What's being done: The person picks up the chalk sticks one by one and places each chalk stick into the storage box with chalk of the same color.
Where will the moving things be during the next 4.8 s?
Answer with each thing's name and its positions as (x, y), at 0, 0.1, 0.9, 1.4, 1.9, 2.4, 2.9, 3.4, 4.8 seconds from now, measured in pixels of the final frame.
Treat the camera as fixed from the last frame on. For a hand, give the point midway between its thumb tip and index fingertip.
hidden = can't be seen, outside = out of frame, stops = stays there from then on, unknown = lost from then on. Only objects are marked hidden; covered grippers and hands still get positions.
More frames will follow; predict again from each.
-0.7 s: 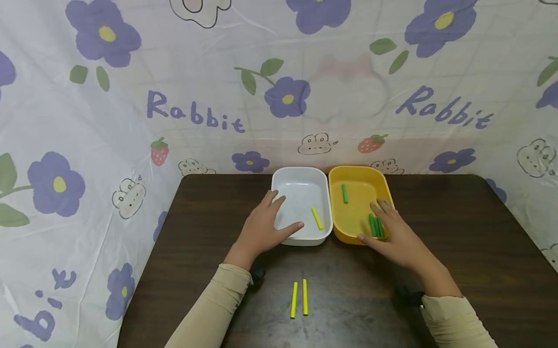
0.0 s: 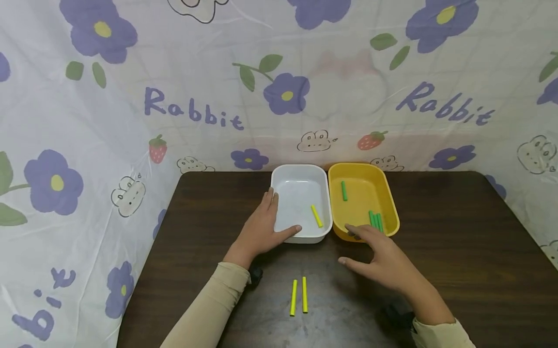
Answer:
right hand: (340, 236) (337, 241) (316, 260) (311, 272) (307, 282) stops

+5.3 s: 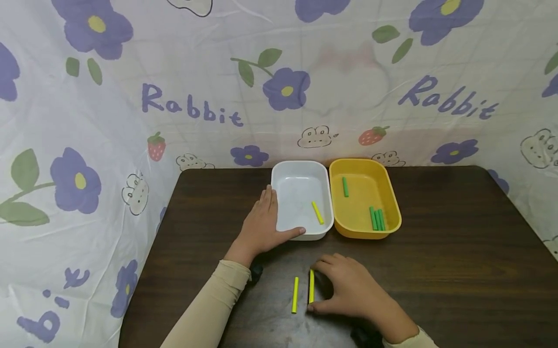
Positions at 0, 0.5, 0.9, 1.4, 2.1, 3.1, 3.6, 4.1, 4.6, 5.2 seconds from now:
yellow chalk stick: (311, 287) (315, 269) (320, 254) (329, 226) (327, 216) (288, 207) stops
right hand: (310, 277) (314, 262) (321, 247) (329, 222) (326, 212) (323, 221) (313, 241) (309, 250) (302, 269) (298, 282)

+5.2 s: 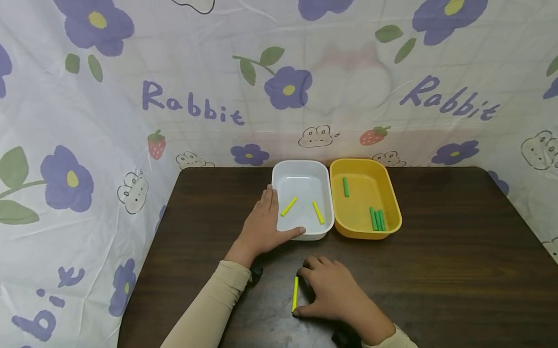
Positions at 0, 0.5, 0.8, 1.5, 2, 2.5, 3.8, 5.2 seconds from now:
yellow chalk stick: (296, 294) (294, 294) (294, 294) (294, 284) (300, 270) (307, 260) (327, 231) (325, 218)
right hand: (298, 282) (296, 286) (297, 286) (298, 275) (303, 262) (309, 252) (326, 227) (325, 215)

